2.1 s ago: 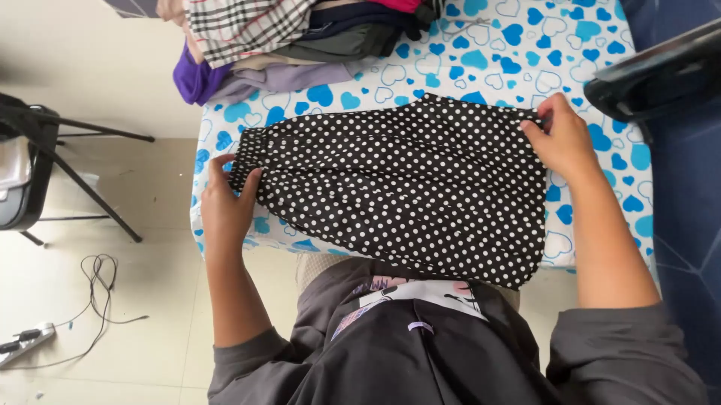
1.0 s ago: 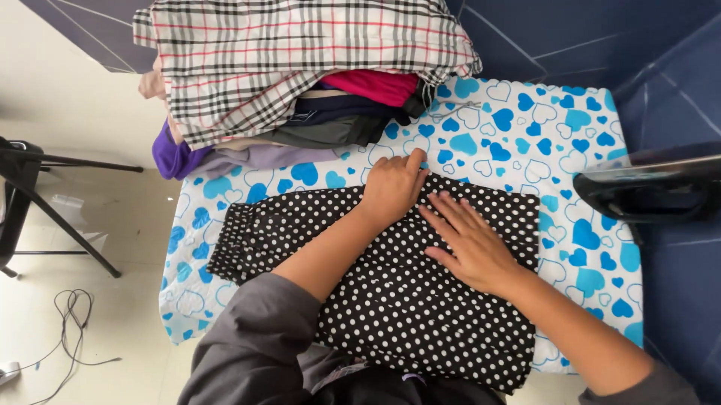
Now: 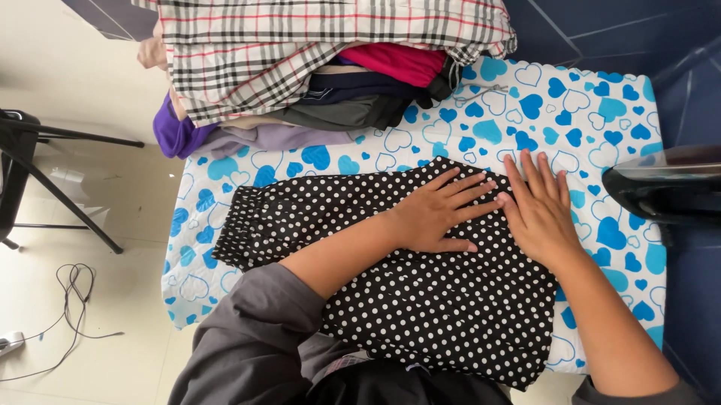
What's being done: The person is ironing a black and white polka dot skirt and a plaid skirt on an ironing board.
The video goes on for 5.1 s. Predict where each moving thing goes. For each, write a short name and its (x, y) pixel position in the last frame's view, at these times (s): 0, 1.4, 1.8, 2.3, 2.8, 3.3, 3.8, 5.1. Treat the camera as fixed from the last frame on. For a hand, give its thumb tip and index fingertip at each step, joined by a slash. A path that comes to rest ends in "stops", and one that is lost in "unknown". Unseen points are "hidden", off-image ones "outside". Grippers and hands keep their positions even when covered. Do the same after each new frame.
black and white polka dot skirt: (406, 270) (406, 270) (405, 262) (403, 275) (405, 261) (409, 271) (429, 332) (417, 246)
left hand: (477, 249)/(498, 203) (210, 230)/(201, 216) (243, 246)/(219, 238) (255, 277)/(225, 236) (279, 318)/(271, 271) (231, 272)/(239, 261) (50, 186)/(95, 181) (403, 214)/(414, 162)
right hand: (501, 194)/(506, 158) (519, 212)/(528, 189) (490, 387)/(491, 342) (501, 359)/(497, 356) (470, 387)/(494, 364) (542, 374)/(527, 361) outside (495, 174)/(499, 137)

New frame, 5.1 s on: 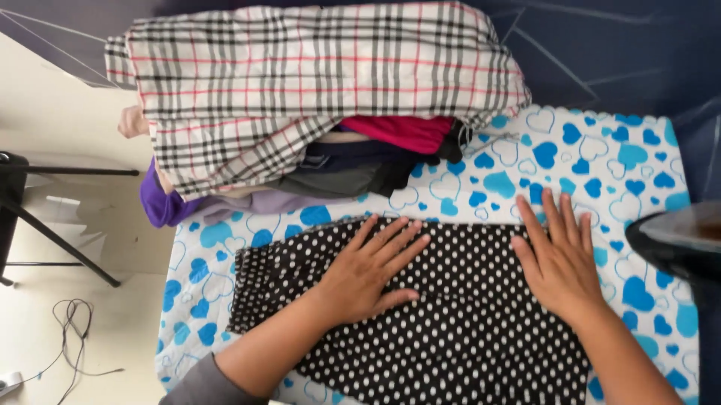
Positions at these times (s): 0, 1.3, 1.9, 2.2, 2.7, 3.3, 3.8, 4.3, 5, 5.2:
black and silver clothes iron: (678, 242) (705, 242) (648, 238) (456, 291) (369, 293) (529, 295) outside outside stops
left hand: (418, 298)/(428, 238) (415, 324)/(424, 277) (417, 331)/(399, 254) (274, 286)/(269, 257) (261, 277)/(237, 278) (251, 279)/(239, 284) (250, 285)/(238, 290) outside (434, 399)/(417, 397) (425, 387)/(396, 359)
right hand: (516, 241)/(519, 198) outside (672, 206)/(711, 197) (432, 267)/(466, 239) (349, 274)/(386, 253) (513, 253)/(550, 242) outside outside outside outside/(600, 395)

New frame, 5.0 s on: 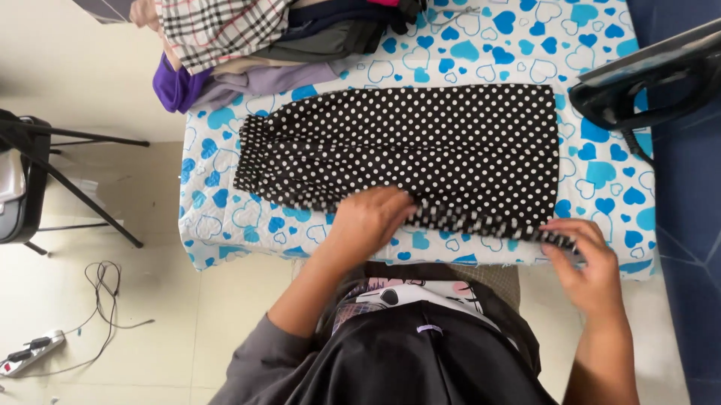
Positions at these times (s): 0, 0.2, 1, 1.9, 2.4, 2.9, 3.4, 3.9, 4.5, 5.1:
black and white polka dot skirt: (406, 155) (404, 158) (402, 156) (400, 154) (399, 148) (387, 152) (421, 178) (422, 178) (412, 194) (330, 213)
left hand: (415, 206)/(403, 212) (408, 204)/(384, 192) (413, 226)/(436, 206) (424, 185)/(412, 185) (453, 189)/(447, 148) (457, 191)/(444, 148) (466, 240)/(461, 180) (531, 261)/(523, 267) (476, 280)/(474, 264) (368, 272)/(361, 261)
right hand: (546, 245)/(544, 231) (546, 217)/(561, 199) (551, 202)/(546, 198) (525, 193)/(541, 186) (441, 185)/(457, 151) (521, 172)/(547, 147) (532, 223)/(573, 197) (600, 258)/(565, 226) (579, 264)/(557, 260) (407, 221)/(405, 192)

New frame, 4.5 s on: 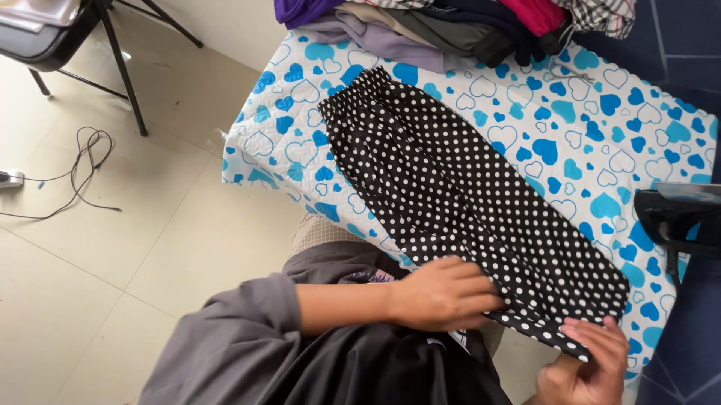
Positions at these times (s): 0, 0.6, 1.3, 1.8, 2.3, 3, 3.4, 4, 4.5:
black and white polka dot skirt: (473, 214) (412, 193) (368, 146) (395, 151) (426, 153) (457, 155) (459, 172) stops
black and silver clothes iron: (680, 219) (680, 219) (680, 219) (680, 219) (680, 219) (680, 219) (680, 219) (719, 206) (521, 185)
left hand: (488, 318)/(493, 304) (388, 265)/(391, 251) (367, 258)/(380, 243) (413, 83)/(384, 68) (399, 66)/(394, 57) (463, 121)/(469, 88) (463, 118)/(473, 83) (471, 145)/(473, 102) (425, 96)/(416, 96)
right hand: (586, 348)/(571, 335) (482, 234)/(487, 208) (317, 109)/(317, 76) (464, 176)/(472, 155) (508, 146)/(514, 156) (474, 145)/(522, 121) (696, 240)/outside outside (514, 162)/(554, 166)

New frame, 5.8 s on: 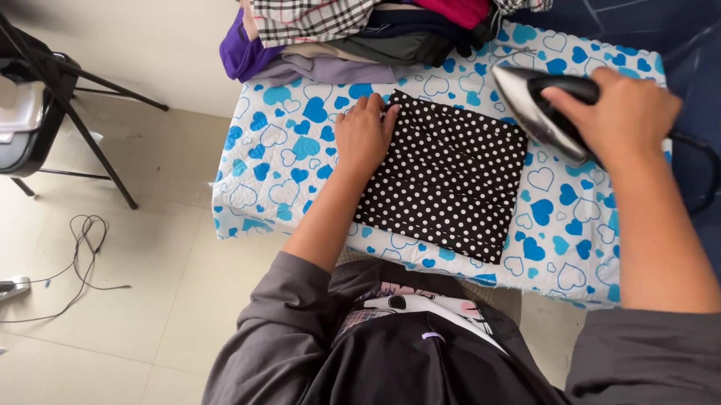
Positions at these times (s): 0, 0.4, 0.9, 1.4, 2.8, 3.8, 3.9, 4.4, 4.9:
black and silver clothes iron: (560, 109) (517, 177) (454, 154) (477, 142) (446, 217) (452, 225) (455, 224) (458, 233) (501, 200)
left hand: (396, 107)/(380, 112) (391, 104)/(383, 109) (372, 101)/(366, 106) (358, 206)/(343, 200) (350, 193)/(339, 207) (351, 195)/(340, 210) (352, 192)/(340, 208) (352, 193)/(340, 207) (405, 147)/(401, 130)
right hand: (546, 88)/(592, 95) (516, 167)/(548, 167) (442, 147)/(479, 130) (468, 125)/(513, 130) (433, 213)/(472, 201) (443, 223)/(475, 208) (446, 224)/(479, 208) (452, 231)/(481, 212) (529, 199)/(531, 168)

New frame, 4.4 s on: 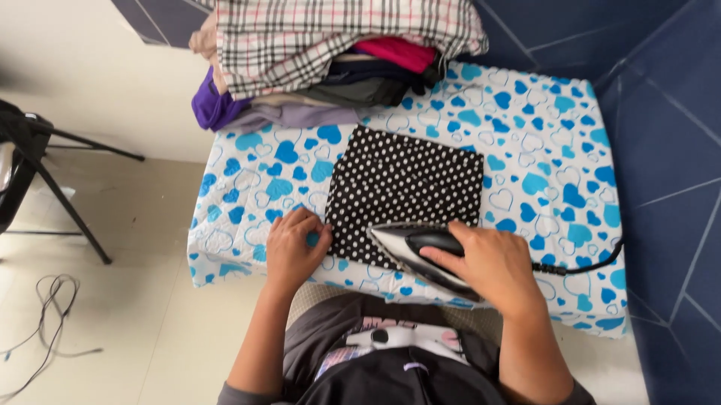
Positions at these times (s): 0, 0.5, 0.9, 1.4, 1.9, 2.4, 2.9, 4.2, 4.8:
black and silver clothes iron: (434, 255) (468, 218) (473, 213) (462, 175) (463, 176) (464, 175) (472, 192) (432, 203) (413, 206)
left hand: (330, 226)/(319, 240) (375, 179)/(371, 164) (397, 185)/(403, 150) (394, 186)/(399, 152) (383, 175)/(376, 132) (383, 176)/(375, 132) (382, 177)/(374, 133) (354, 140)/(359, 128) (343, 128)/(348, 121)
right hand: (426, 254)/(451, 234) (491, 217)/(490, 189) (488, 203)/(488, 179) (478, 155)/(479, 137) (478, 161)/(477, 137) (478, 158)/(477, 137) (485, 161)/(485, 155) (442, 185)/(439, 173) (420, 190)/(415, 180)

